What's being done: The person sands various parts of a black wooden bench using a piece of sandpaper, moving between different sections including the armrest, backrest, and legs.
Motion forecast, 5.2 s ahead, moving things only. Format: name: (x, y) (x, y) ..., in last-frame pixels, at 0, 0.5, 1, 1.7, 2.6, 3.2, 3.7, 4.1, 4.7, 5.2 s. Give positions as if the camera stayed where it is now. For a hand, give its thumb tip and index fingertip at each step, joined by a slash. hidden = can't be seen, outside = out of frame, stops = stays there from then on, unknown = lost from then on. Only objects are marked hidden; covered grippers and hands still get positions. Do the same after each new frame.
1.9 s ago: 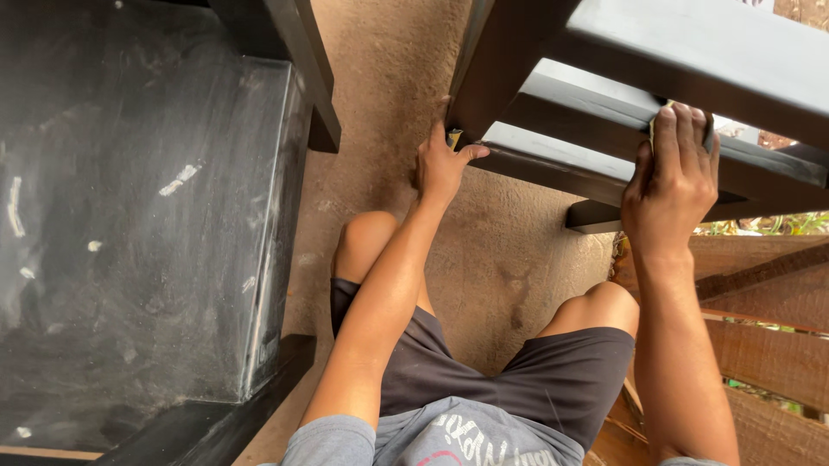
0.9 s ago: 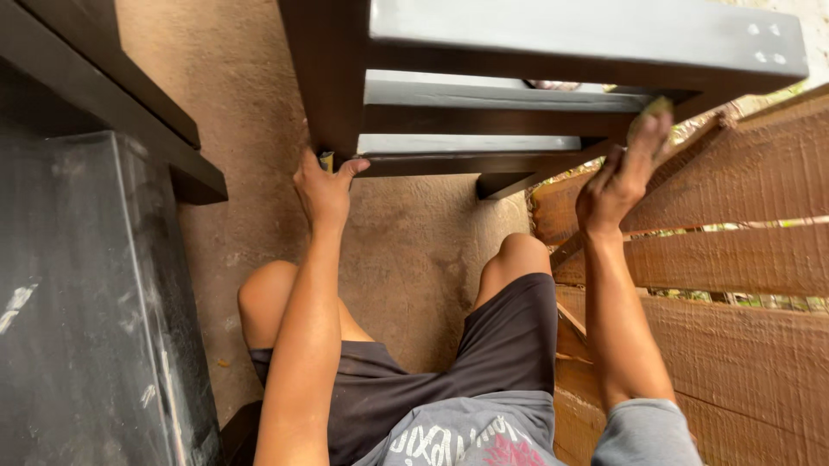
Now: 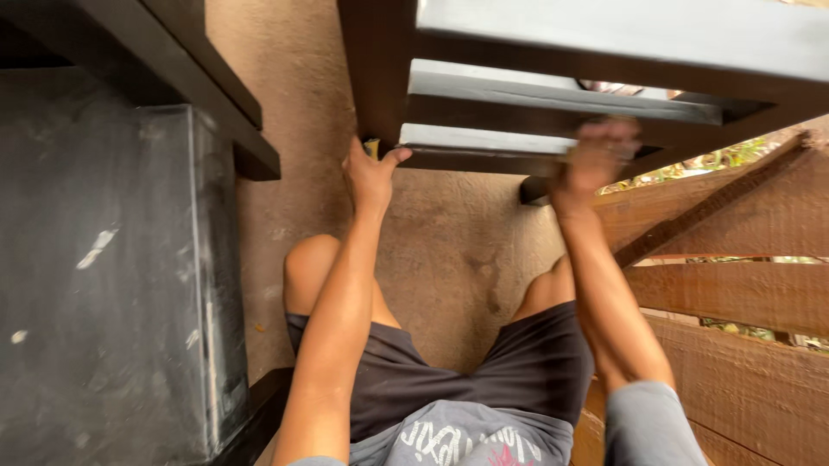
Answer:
large yellow and grey sandpaper piece: (609, 137) (635, 118) (439, 63) (641, 96) (788, 120) (735, 140) (689, 157) (738, 130) (597, 191) (649, 177)
small folded yellow sandpaper: (372, 149) (383, 135) (374, 139) (410, 194) (659, 146) (662, 129) (691, 119) (673, 124) (671, 123) (679, 115)
left hand: (409, 148)/(367, 134) (407, 124)/(351, 99) (409, 131)/(351, 100) (427, 155)/(422, 130) (659, 100)/(744, 103) (644, 83)/(745, 80) (676, 74)/(770, 75) (645, 82)/(734, 84) (636, 86)/(722, 80) (649, 85)/(732, 84)
right hand: (580, 142)/(594, 118) (604, 165)/(627, 134) (479, 88)/(445, 61) (639, 101)/(625, 79) (745, 133)/(812, 103) (718, 142)/(774, 125) (689, 152)/(733, 143) (695, 136)/(746, 130) (603, 185)/(592, 172) (574, 185)/(559, 172)

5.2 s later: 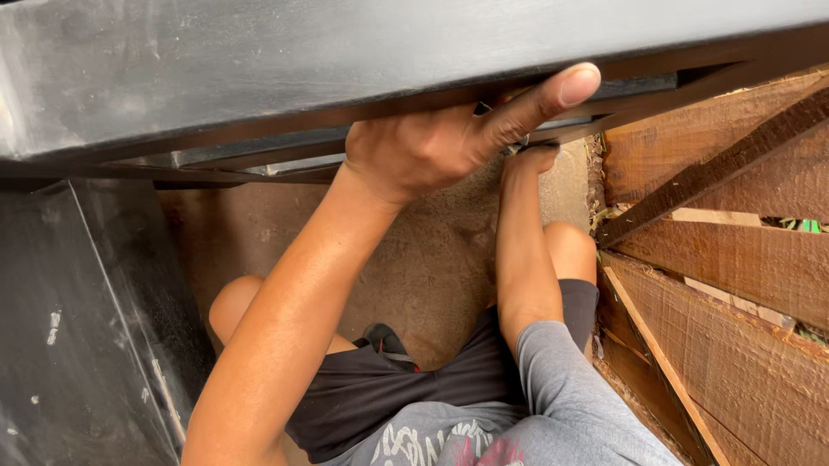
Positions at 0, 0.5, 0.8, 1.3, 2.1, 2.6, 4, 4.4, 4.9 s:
large yellow and grey sandpaper piece: (632, 127) (728, 104) (686, 107) outside (532, 188) (465, 181) hidden hidden (441, 232)
small folded yellow sandpaper: (516, 140) (511, 147) (503, 148) (501, 151) (499, 255) hidden (555, 196) (573, 223) (442, 276)
left hand: (488, 73)/(563, 94) (471, 65)/(570, 83) (452, 68)/(553, 97) (451, 75)/(549, 97) (523, 208)/(538, 194) (463, 189)/(468, 177) (540, 127)/(545, 135) (532, 134)/(533, 141) (417, 254)/(458, 258)
right hand: (568, 122)/(551, 104) (696, 124)/(714, 73) (646, 121)/(719, 90) (733, 98)/outside (549, 195)/(526, 179) (504, 197)/(487, 172) (561, 218)/(569, 217) (568, 233)/(579, 230) (460, 302)/(475, 290)

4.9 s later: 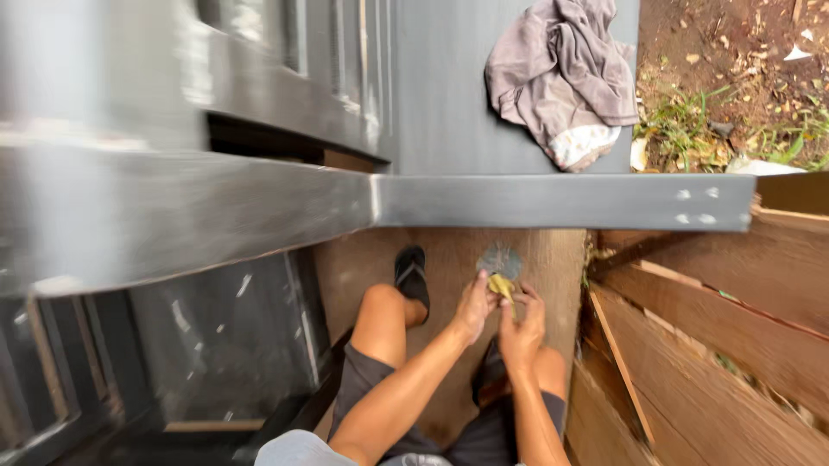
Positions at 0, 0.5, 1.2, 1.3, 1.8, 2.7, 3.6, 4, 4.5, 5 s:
large yellow and grey sandpaper piece: (497, 261) (457, 259) (289, 54) outside outside outside outside outside outside outside
small folded yellow sandpaper: (500, 286) hidden hidden hidden outside outside outside outside outside outside
left hand: (484, 272)/(503, 277) (402, 241)/(417, 255) outside outside outside outside outside outside outside outside
right hand: (508, 300)/(517, 295) (448, 302)/(474, 224) (277, 57)/(289, 53) outside outside outside outside outside outside outside

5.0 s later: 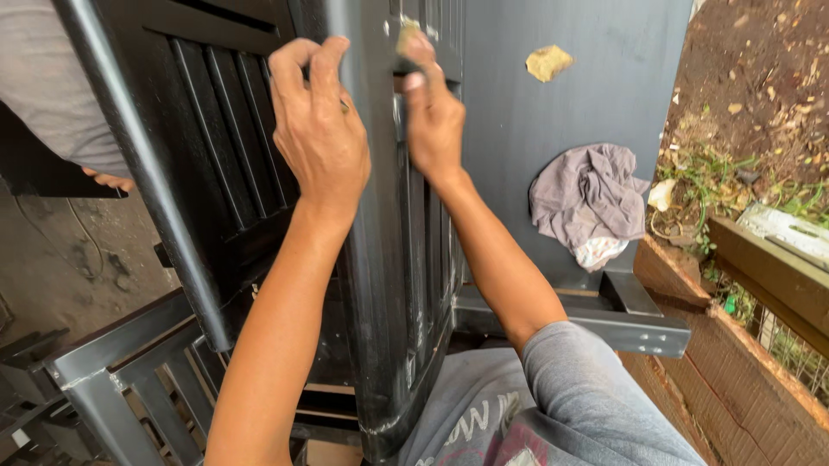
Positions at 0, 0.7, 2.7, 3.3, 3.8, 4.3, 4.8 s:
large yellow and grey sandpaper piece: (409, 47) (393, 45) hidden (383, 347) (351, 408) (438, 440) (704, 371)
left hand: (333, 76)/(343, 36) (342, 48)/outside (332, 58)/(304, 16) (349, 274)/(345, 271) (393, 455)/(397, 440) outside (447, 443)/(444, 430)

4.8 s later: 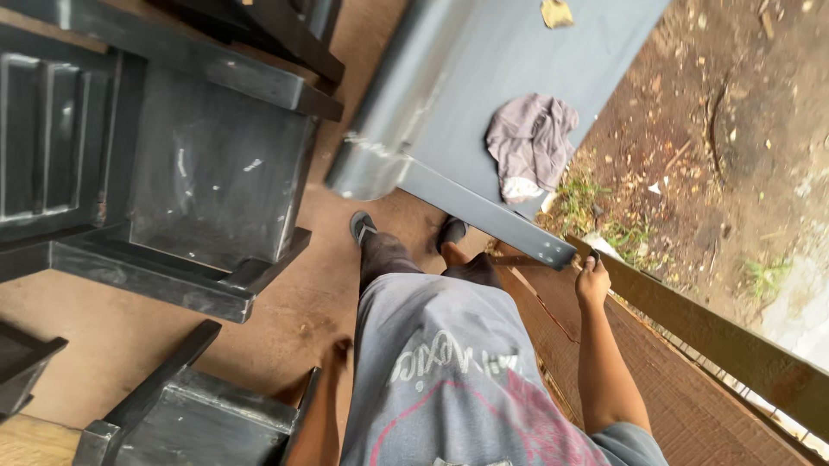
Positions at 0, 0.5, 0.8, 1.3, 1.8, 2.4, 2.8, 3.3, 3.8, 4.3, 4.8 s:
large yellow and grey sandpaper piece: (586, 259) (566, 256) (564, 263) (567, 240) (570, 214) (569, 86) (508, 7) outside outside outside outside
small folded yellow sandpaper: hidden (430, 216) (427, 219) (391, 203) (391, 209) (458, 50) (486, 12) hidden hidden hidden hidden
long black wooden bench: (499, 58) (492, 84) (473, 95) (469, 69) (474, 61) outside stops
left hand: (335, 299)/(329, 295) (432, 176)/(431, 186) (426, 173)/(428, 183) (396, 153)/(397, 167) (397, 166)/(388, 179) (479, 40)/(466, 3) (475, 7)/outside (449, 2)/outside outside outside outside
right hand: (588, 250)/(586, 256) (581, 241)/(570, 239) (580, 244)/(572, 243) (551, 239)/(535, 242) (583, 202)/(570, 206) (589, 71)/(575, 74) (522, 5)/(508, 9) outside outside outside outside

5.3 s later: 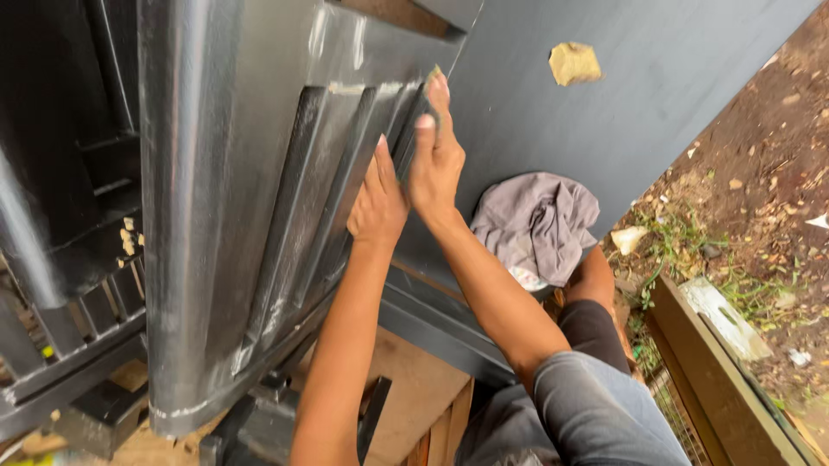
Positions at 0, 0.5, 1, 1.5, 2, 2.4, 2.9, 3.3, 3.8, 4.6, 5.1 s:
large yellow and grey sandpaper piece: (430, 97) (412, 110) (409, 96) (413, 81) (457, 94) (375, 106) (359, 81) (414, 89) (328, 48) outside outside
small folded yellow sandpaper: hidden hidden hidden hidden hidden (193, 195) (151, 153) (171, 158) (158, 159) (154, 164) (146, 146)
left hand: (387, 166)/(375, 136) (390, 173)/(376, 147) (388, 168)/(374, 142) (393, 173)/(377, 138) (387, 245)/(379, 209) (249, 164)/(152, 131) (233, 134)/(105, 94) (244, 135)/(115, 88) (229, 120)/(96, 81) (183, 101)/(108, 78) (176, 93)/(108, 76)
right hand: (423, 116)/(429, 84) (412, 127)/(416, 96) (397, 131)/(397, 88) (413, 121)/(407, 84) (441, 129)/(437, 90) (370, 133)/(363, 88) (362, 136)/(354, 95) (399, 131)/(396, 86) (307, 106)/(301, 29) (380, 13)/outside (364, 0)/outside

